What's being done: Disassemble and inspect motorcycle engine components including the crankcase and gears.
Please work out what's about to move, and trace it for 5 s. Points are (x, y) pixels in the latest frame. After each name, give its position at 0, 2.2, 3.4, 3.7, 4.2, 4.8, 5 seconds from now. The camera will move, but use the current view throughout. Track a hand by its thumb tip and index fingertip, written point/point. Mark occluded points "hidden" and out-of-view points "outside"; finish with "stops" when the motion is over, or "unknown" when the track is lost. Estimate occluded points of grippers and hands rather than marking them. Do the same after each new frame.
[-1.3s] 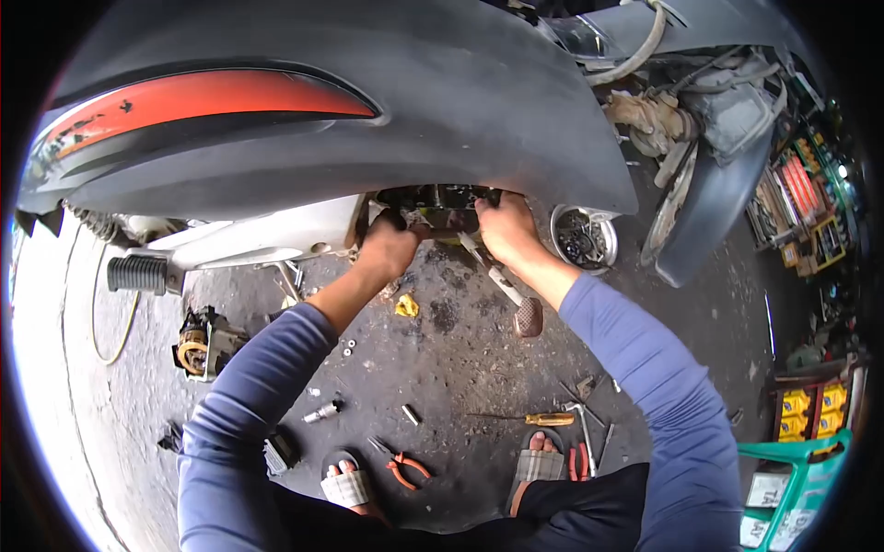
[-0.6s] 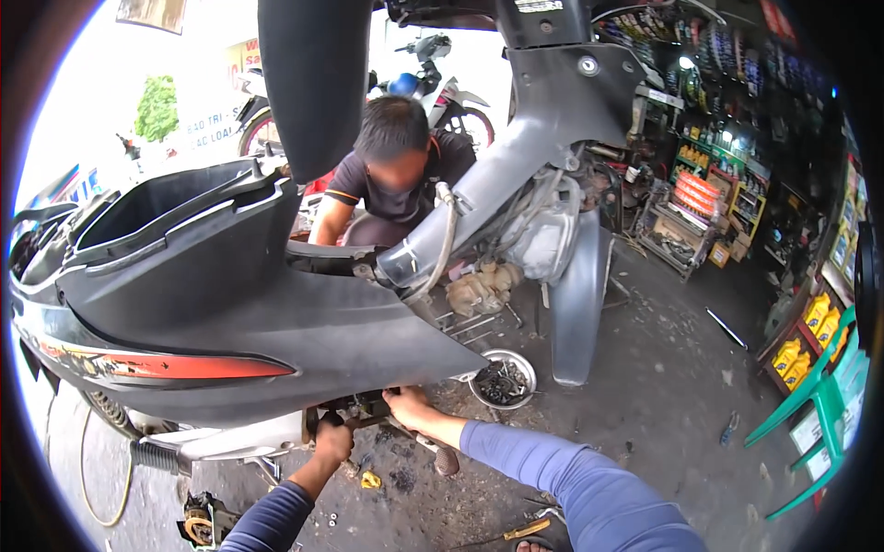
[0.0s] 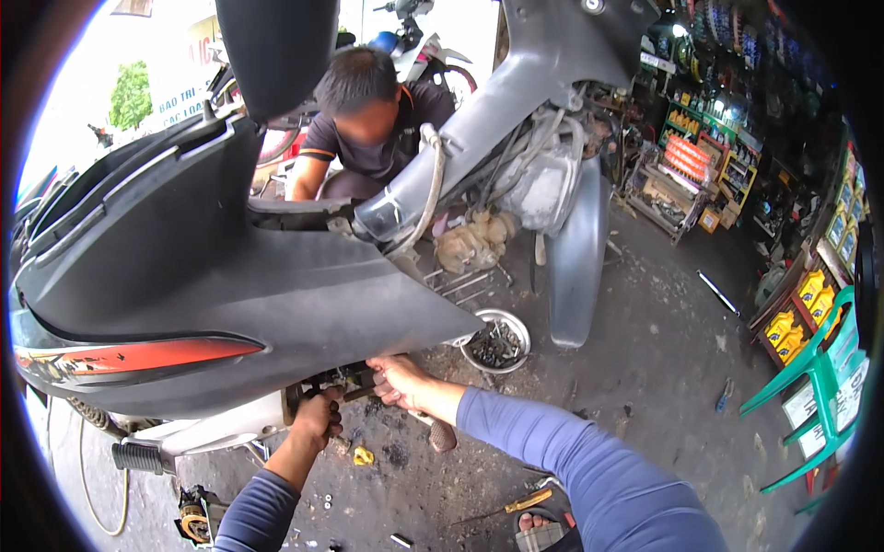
short socket adapter: hidden (541, 457) (309, 548) (303, 549) (310, 551) hidden hidden
left hand: (339, 389)/(338, 395) (546, 468)/(539, 458) outside/(307, 550) outside outside (324, 538)/(324, 530) (377, 549)/(380, 543)
right hand: (370, 360)/(377, 366) (549, 442)/(540, 449) (543, 475)/(545, 474) (549, 477)/(551, 475) (559, 473)/(562, 475) (562, 482)/(566, 479) (575, 463)/(582, 456)

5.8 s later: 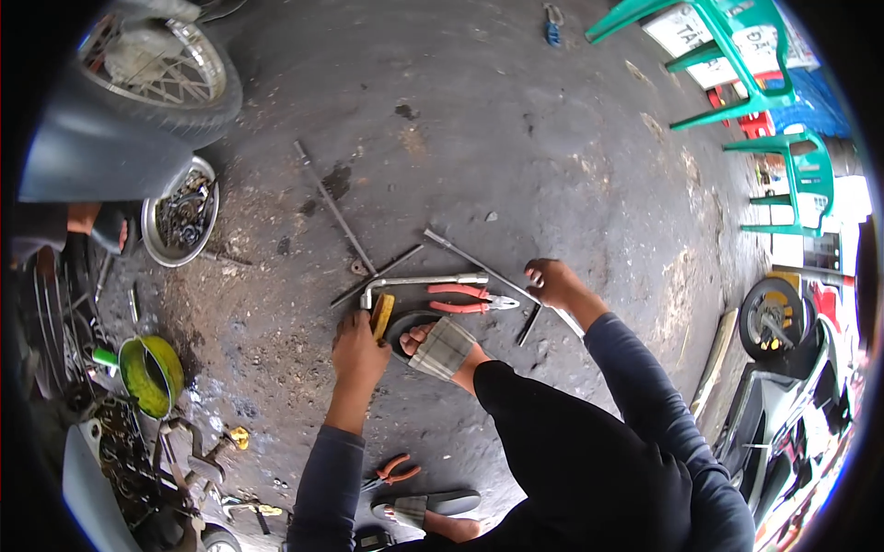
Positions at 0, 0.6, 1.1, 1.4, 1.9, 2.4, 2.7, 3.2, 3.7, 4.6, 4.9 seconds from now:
yellow-handled screwdriver: (380, 320) (339, 198) (420, 274) (407, 279) (341, 382) (388, 323) (382, 270) (534, 177) hidden hidden hidden
silver L-shaped socket wrench: (421, 280) (421, 280) (445, 277) (437, 279) (343, 344) (380, 284) (369, 234) (524, 160) hidden hidden hidden
dark T-handle wrench: (343, 224) (343, 224) (407, 267) (399, 276) (357, 360) (397, 355) (393, 342) (492, 191) hidden hidden hidden
steel T-handle wrench: (486, 269) (486, 269) (486, 265) (499, 268) (442, 302) (574, 112) (564, 12) (564, 12) (564, 12) hidden hidden
red-handled combination pliers: (472, 298) (472, 298) (472, 298) (472, 298) (459, 292) (572, 154) (529, 27) stops
short flat metal tool: (566, 319) (542, 279) (495, 259) (502, 270) (453, 277) hidden hidden hidden hidden hidden hidden
left hand: (384, 338)/(370, 317) (344, 212)/(324, 218) (399, 288)/(395, 275) (387, 297)/(379, 286) (380, 396)/(376, 384) (413, 339)/(407, 342) (406, 297)/(398, 302) (460, 306)/(444, 275) (385, 372)/(375, 357) outside outside
right hand: (533, 286)/(532, 271) (553, 310)/(556, 298) (515, 288)/(520, 276) (528, 291)/(530, 280) (484, 312)/(485, 284) (572, 172)/(568, 169) (544, 129)/(558, 127) (503, 200)/(496, 205) (596, 118)/(594, 119) (365, 416)/(358, 409) (358, 414)/(351, 397)

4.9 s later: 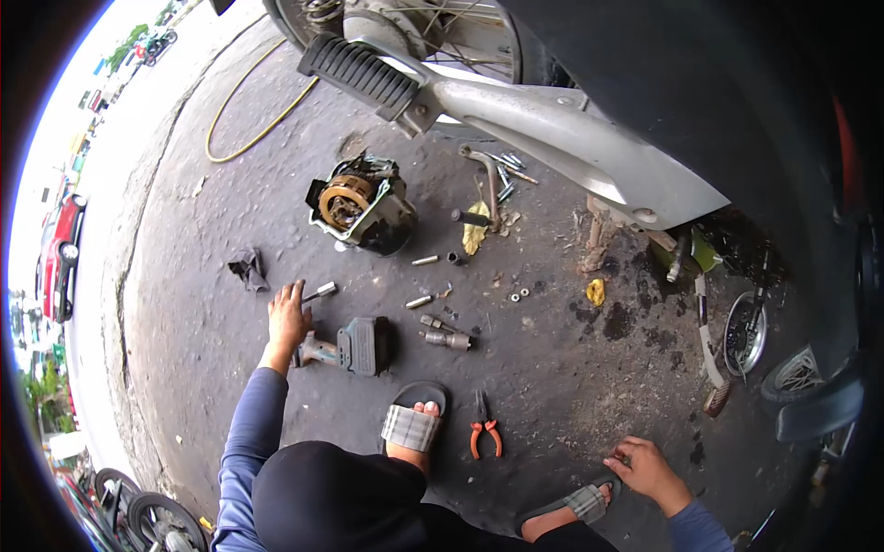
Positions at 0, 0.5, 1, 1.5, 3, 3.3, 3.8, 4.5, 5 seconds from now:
long socket extension bar: (315, 294) (462, 334) (507, 390) stops
dark rag: (249, 269) (249, 269) (249, 269) (266, 273) (690, 415) (679, 425) (417, 349) (347, 304) hidden
left hand: (308, 311)/(303, 283) (436, 364)/(457, 347) (331, 283)/(327, 274) (261, 273)/(258, 249) (688, 392)/(685, 412) (675, 449)/(677, 432) (446, 354)/(407, 359) (337, 315)/(331, 295) (676, 265)/(636, 263)
right hand: (610, 463)/(621, 459) (640, 483)/(649, 478) (638, 489)/(651, 478) (563, 464)/(578, 447) (670, 446)/(683, 426) (651, 461)/(665, 453) (700, 444)/(713, 397) (744, 326)/(723, 338) (742, 324)/(728, 342)

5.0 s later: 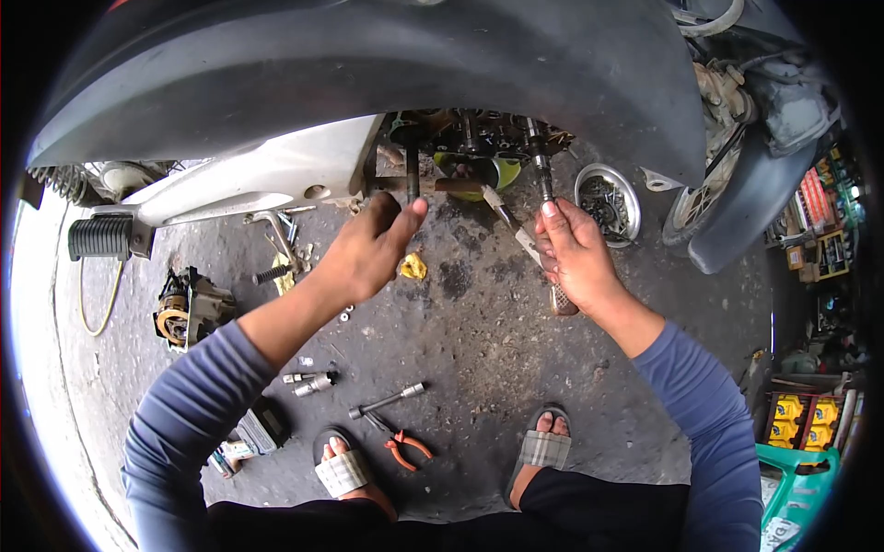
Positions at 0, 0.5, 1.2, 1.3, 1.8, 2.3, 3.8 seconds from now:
left hand: (419, 205)/(397, 227) (422, 198)/(404, 205) (418, 200)/(402, 205) (419, 200)/(403, 205) (418, 201)/(402, 207) (417, 203)/(402, 212) (414, 208)/(398, 215)

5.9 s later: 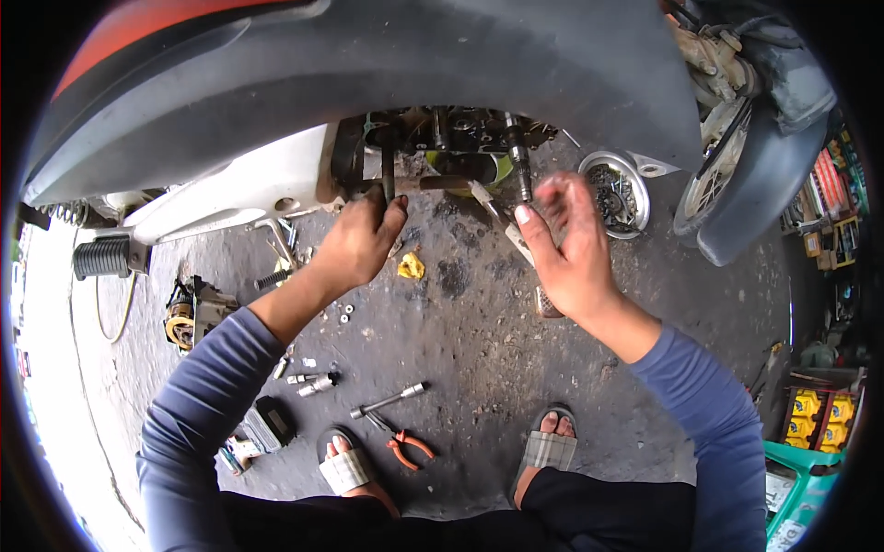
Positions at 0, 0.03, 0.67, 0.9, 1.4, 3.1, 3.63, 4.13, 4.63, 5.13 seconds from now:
dark rag: hidden hidden hidden hidden hidden (248, 401) (272, 409) (282, 408) (276, 420) (281, 425)
small silver socket: (280, 367) (280, 367) (280, 367) (280, 367) (280, 367) hidden hidden (281, 402) (259, 392) (269, 409)
left hand: (396, 204)/(380, 213) (400, 212)/(381, 211) (428, 164)/(412, 100) (436, 163)/(406, 91) (430, 162)/(419, 85) (208, 403)/(220, 409) (279, 421)/(271, 419) (270, 406)/(279, 392) (241, 386)/(258, 395) (252, 386)/(267, 402)
right hand: (530, 201)/(543, 188) (524, 201)/(536, 178) (458, 135)/(455, 91) (454, 133)/(454, 97) (444, 136)/(438, 129) (281, 385)/(284, 382) (288, 411)/(296, 417) (287, 404)/(294, 409) (282, 439)/(289, 425) (260, 412)/(259, 395)

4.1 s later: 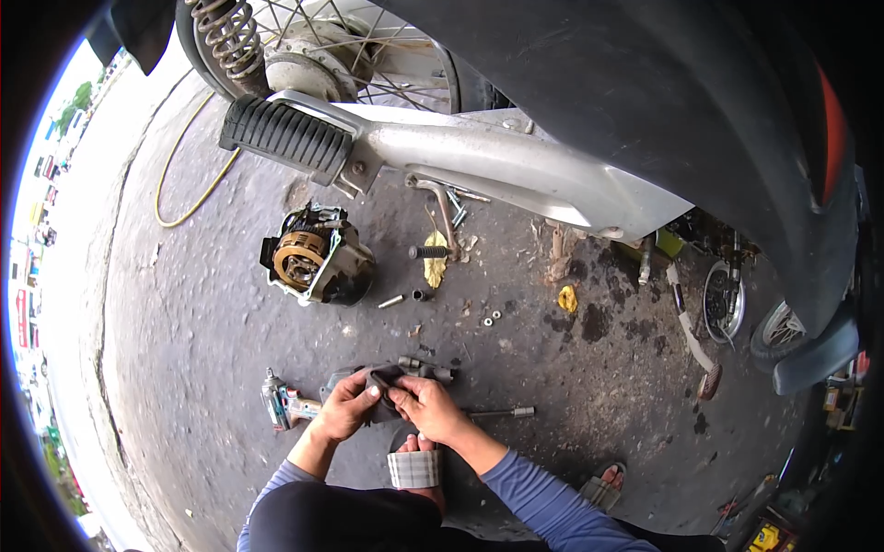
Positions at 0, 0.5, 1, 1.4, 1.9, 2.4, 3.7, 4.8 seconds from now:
dark rag: (380, 389) (360, 396) (367, 404) stops
small silver socket: (377, 381) (348, 359) (359, 383) (385, 372) (351, 358) (348, 337) hidden hidden
short socket adapter: (414, 363) (414, 363) (414, 363) (410, 366) (405, 371) (393, 372) hidden hidden
left hand: (376, 386)/(387, 373) (339, 350)/(356, 366) (352, 354)/(361, 376) (359, 374)/(354, 373) (357, 363)/(359, 355) (345, 340)/(348, 330) (721, 211)/(722, 225) (707, 182)/(722, 212)
right hand: (393, 389)/(394, 395) (361, 418)/(371, 404) (366, 392)/(372, 372) (403, 373)/(402, 363) (403, 362)/(408, 353) (410, 372)/(405, 361) (730, 234)/(727, 242) (716, 200)/(698, 213)

